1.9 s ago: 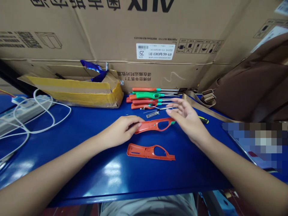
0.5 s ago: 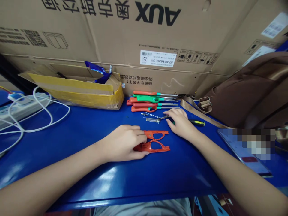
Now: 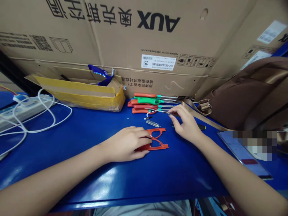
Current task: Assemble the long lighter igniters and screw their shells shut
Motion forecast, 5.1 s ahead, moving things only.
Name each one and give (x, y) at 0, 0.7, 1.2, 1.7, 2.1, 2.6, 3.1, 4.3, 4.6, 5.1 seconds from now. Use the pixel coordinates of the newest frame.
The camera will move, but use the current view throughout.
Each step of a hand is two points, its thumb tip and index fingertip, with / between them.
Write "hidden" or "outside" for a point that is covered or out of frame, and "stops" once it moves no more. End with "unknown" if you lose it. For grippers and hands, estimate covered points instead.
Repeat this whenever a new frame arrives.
red lighter shell half: (148, 146) (146, 141) stops
metal igniter tube with wires: (167, 112) (160, 127) (159, 125) (157, 127) (158, 125) (157, 127) (158, 131) (159, 130) (161, 129) (161, 131)
left hand: (148, 151)/(152, 146) (149, 132)/(150, 124) (150, 130)/(149, 126) (148, 128)/(149, 128) (147, 129)/(148, 129) (148, 130)/(149, 129) (151, 140)/(153, 136) (153, 143)/(161, 134) (154, 135)/(161, 130) (154, 139)/(152, 149)
right hand: (171, 115)/(168, 115) (164, 133)/(157, 128) (166, 132)/(157, 127) (165, 133)/(158, 128) (166, 130)/(160, 127) (167, 129)/(161, 127) (167, 129)/(159, 129) (160, 139)/(162, 132) stops

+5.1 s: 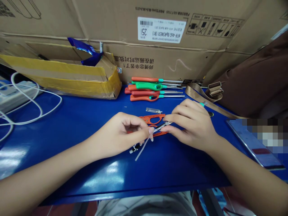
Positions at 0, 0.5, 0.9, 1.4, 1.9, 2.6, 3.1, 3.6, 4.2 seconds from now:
metal igniter tube with wires: (165, 125) (161, 127) (161, 129) (158, 131) (161, 130) (160, 129) (157, 131) (157, 134) (163, 136)
left hand: (155, 131)/(152, 143) (155, 129)/(153, 140) (158, 126)/(156, 135) (154, 135)/(158, 132) (153, 134)/(158, 128) (153, 134)/(158, 130) (154, 135)/(160, 133) (156, 138)/(160, 132) (156, 140)/(161, 135)
right hand: (161, 129)/(164, 121) (158, 133)/(158, 124) (159, 131)/(163, 131) (159, 129)/(160, 136) (160, 134)/(161, 136) (160, 134)/(157, 134) (160, 135)/(157, 138) (158, 132)/(172, 140) (155, 131)/(169, 149)

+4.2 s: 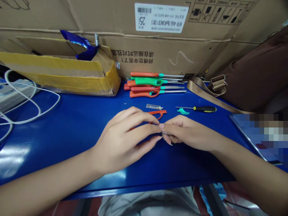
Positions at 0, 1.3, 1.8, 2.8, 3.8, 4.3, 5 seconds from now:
metal igniter tube with wires: (164, 133) (164, 120) (161, 121) (170, 124) (169, 128) (169, 128) (167, 129)
left hand: (157, 137)/(162, 132) (158, 128)/(164, 129) (158, 125)/(163, 126) (146, 130)/(153, 125) (148, 127)/(150, 127) (147, 127)/(150, 127) (145, 127)/(150, 126)
right hand: (155, 128)/(171, 145) (161, 124)/(163, 124) (163, 123)/(160, 125) (167, 128)/(171, 126) (171, 124)/(175, 130) (173, 125)/(176, 130) (166, 128)/(170, 129)

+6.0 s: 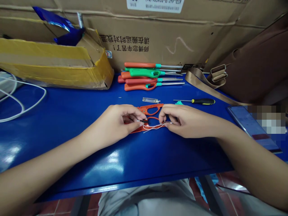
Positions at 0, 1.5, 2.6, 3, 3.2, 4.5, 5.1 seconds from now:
green plastic trigger: (179, 103) (179, 103) (178, 105) (168, 103) (154, 116) (153, 124) (151, 123)
left hand: (145, 124)/(146, 122) (142, 123)/(144, 122) (139, 118)/(143, 118) (142, 115)/(145, 115) (149, 116)/(152, 118) (139, 123)/(143, 125) (138, 120)/(142, 123)
right hand: (169, 125)/(163, 125) (164, 126)/(161, 126) (181, 107)/(182, 106) (171, 109)/(168, 103) (160, 118)/(156, 114) (161, 125)/(163, 130) (161, 125)/(162, 130)

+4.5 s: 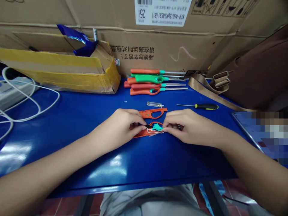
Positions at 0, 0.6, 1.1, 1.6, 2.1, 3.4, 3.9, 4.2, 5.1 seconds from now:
red lighter shell half: (148, 131) (148, 131) (148, 130) (148, 131) (148, 131) (150, 129) (151, 127) (152, 127) (153, 127)
green plastic trigger: (157, 127) (156, 127) (156, 126) (156, 126) (156, 126) (157, 124) (160, 123) stops
left hand: (144, 126)/(148, 128) (143, 123)/(146, 126) (147, 124)/(147, 127) (145, 125)/(150, 126) (144, 125)/(150, 124) (148, 125)/(152, 120) (150, 131)/(155, 122) (150, 129)/(156, 123) (151, 130)/(157, 124)
right hand: (165, 128)/(166, 133) (165, 128)/(166, 133) (163, 128)/(166, 133) (165, 127)/(166, 133) (164, 128)/(166, 133) (166, 125)/(168, 130) (168, 123)/(170, 128) (168, 123)/(171, 128) (170, 125)/(172, 129)

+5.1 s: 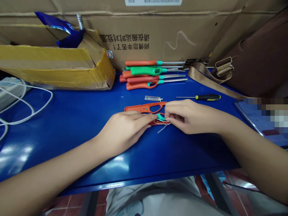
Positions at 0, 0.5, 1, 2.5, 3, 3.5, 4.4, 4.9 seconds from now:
metal igniter tube with wires: (168, 121) (168, 120) (169, 120) (169, 124) (168, 124) (166, 125) (166, 123) (160, 123)
left hand: (149, 125)/(156, 118) (150, 124)/(155, 116) (150, 125)/(157, 118) (150, 127)/(151, 127) (149, 127)/(150, 125) (149, 127)/(149, 125) (152, 124)/(152, 127) (150, 126)/(152, 125)
right hand: (170, 119)/(172, 123) (170, 118)/(173, 121) (169, 118)/(173, 122) (169, 124)/(172, 127) (167, 122)/(172, 128) (170, 122)/(170, 129) (175, 117)/(170, 126) (167, 118)/(168, 125)

